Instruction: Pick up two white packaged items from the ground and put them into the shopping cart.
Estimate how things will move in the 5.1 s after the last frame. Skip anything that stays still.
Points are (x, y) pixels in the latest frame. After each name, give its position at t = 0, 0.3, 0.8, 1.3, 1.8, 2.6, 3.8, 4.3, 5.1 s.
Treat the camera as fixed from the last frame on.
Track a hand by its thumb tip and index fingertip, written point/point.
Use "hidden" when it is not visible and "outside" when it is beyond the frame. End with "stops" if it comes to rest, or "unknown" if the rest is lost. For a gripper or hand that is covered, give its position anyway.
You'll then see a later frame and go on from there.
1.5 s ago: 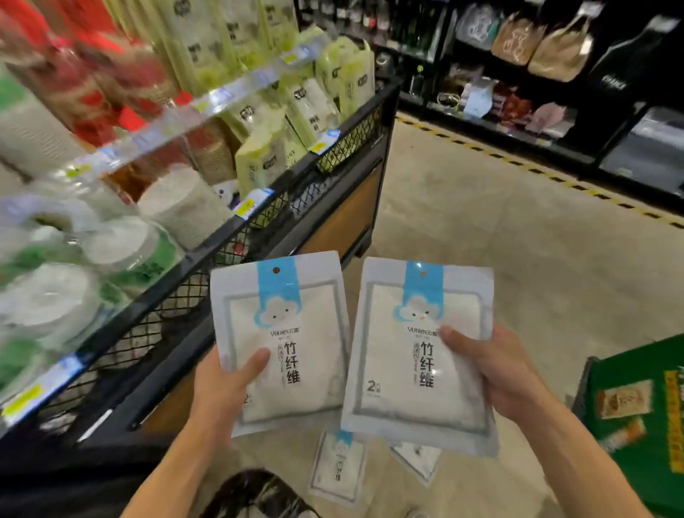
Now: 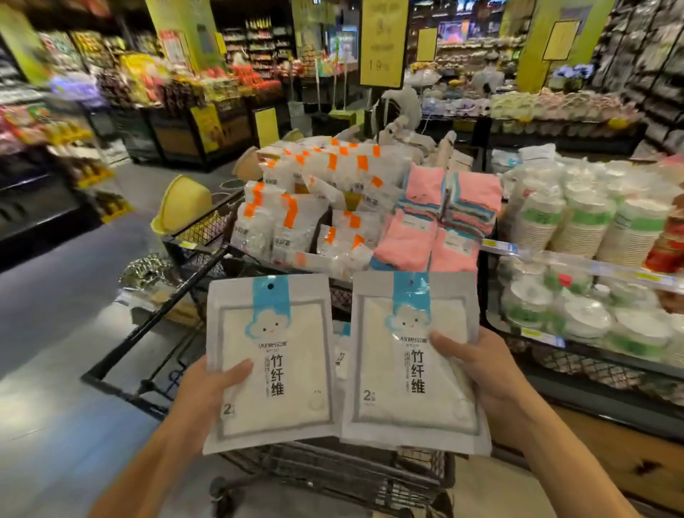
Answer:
white cloth packet with blue tab: (271, 361) (232, 340) (252, 323) (276, 328) (287, 343) (300, 339) stops
white cloth packet with blue tab: (415, 360) (358, 340) (354, 330) (342, 337) (338, 350) stops
left hand: (253, 367)/(251, 356) (218, 344)/(215, 335) (238, 328)/(237, 318) (266, 328)/(264, 322) (278, 338)/(277, 322) (284, 302)/(279, 292) (461, 442)/(486, 403) outside outside
right hand: (431, 339)/(431, 328) (375, 322)/(381, 315) (367, 318)/(374, 314) (351, 330)/(360, 328) (350, 345)/(362, 346) (348, 316)/(367, 308) outside outside outside

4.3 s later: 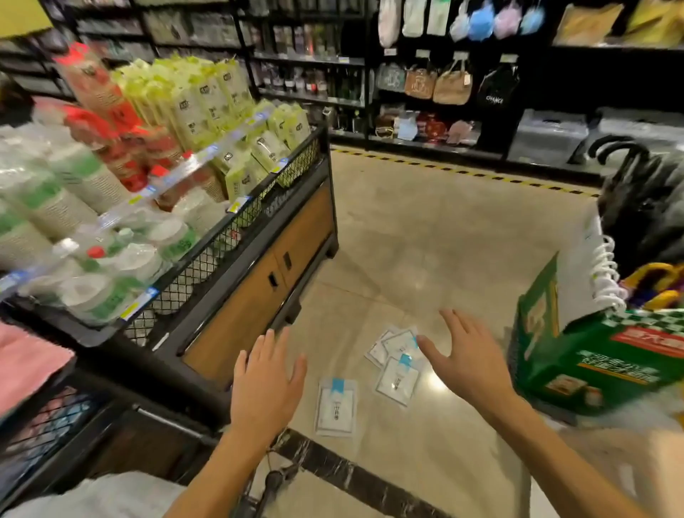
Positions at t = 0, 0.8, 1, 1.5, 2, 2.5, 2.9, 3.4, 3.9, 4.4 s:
white cloth packet with blue tab: (337, 408) (337, 408) (337, 408) (337, 407) (337, 392) (340, 375) (322, 331) (235, 277) (134, 292) outside
white cloth packet with blue tab: (399, 380) (399, 380) (399, 380) (401, 382) (408, 383) (402, 376) (388, 338) (328, 273) (245, 249) (152, 318)
left hand: (301, 350)/(283, 321) (327, 344)/(317, 332) (330, 363)/(320, 356) (331, 400)/(313, 396) (332, 384)/(324, 395) (335, 380)/(333, 372) (314, 333)/(311, 326) (224, 283)/(215, 274) (121, 314)/(89, 306) outside
right hand: (418, 331)/(442, 305) (390, 328)/(409, 316) (390, 347)/(408, 336) (400, 374)/(426, 375) (406, 376)/(426, 383) (399, 367)/(404, 363) (385, 318)/(386, 316) (318, 242)/(319, 240) (240, 204)/(235, 200) (127, 286)/(119, 279)

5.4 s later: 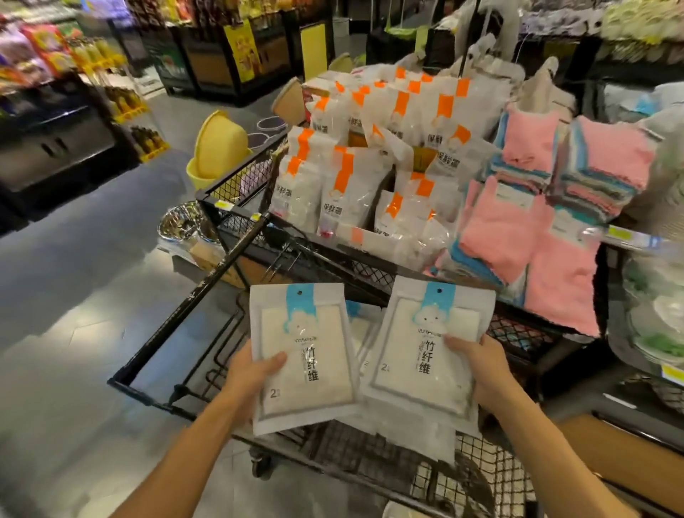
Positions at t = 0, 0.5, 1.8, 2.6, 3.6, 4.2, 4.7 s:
white cloth packet with blue tab: (303, 356) (325, 333) (340, 339) stops
white cloth packet with blue tab: (430, 352) (415, 359) (412, 378) stops
left hand: (287, 357)/(282, 341) (316, 329)/(314, 317) (336, 298)/(324, 293) (493, 419)/(496, 369) unknown
right hand: (442, 340)/(446, 330) (425, 346)/(431, 344) (425, 319)/(446, 307) outside unknown

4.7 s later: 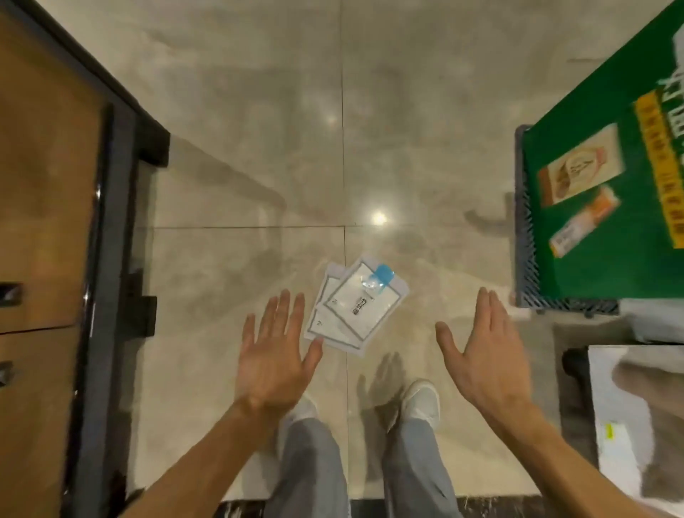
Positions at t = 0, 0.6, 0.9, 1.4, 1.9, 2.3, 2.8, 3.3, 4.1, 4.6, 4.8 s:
white cloth packet with blue tab: (329, 318) (329, 318) (329, 305) (336, 303) (262, 280) hidden hidden hidden hidden hidden hidden
white cloth packet with blue tab: (364, 299) (360, 298) (370, 296) (386, 299) (383, 267) hidden hidden hidden hidden hidden hidden
left hand: (320, 334)/(297, 291) (328, 322)/(307, 303) (336, 322)/(313, 306) (329, 317)/(320, 310) (261, 310)/(246, 289) outside unknown
right hand: (442, 323)/(487, 291) (366, 302)/(409, 296) (371, 305)/(408, 298) (394, 307)/(402, 300) (403, 259)/(404, 242) unknown

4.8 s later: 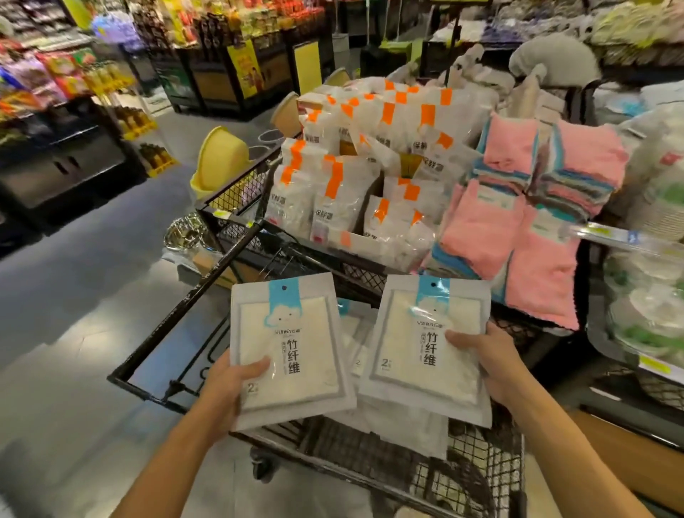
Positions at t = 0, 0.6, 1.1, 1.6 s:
white cloth packet with blue tab: (291, 350) (314, 320) (324, 325) (325, 327)
white cloth packet with blue tab: (430, 348) (388, 336) (381, 345) (381, 350)
left hand: (272, 365)/(267, 347) (302, 329)/(301, 319) (314, 329)/(309, 302) (322, 314)/(319, 301)
right hand: (445, 339)/(450, 320) (402, 343)/(415, 336) (401, 352)/(417, 347) (399, 332)/(422, 318)

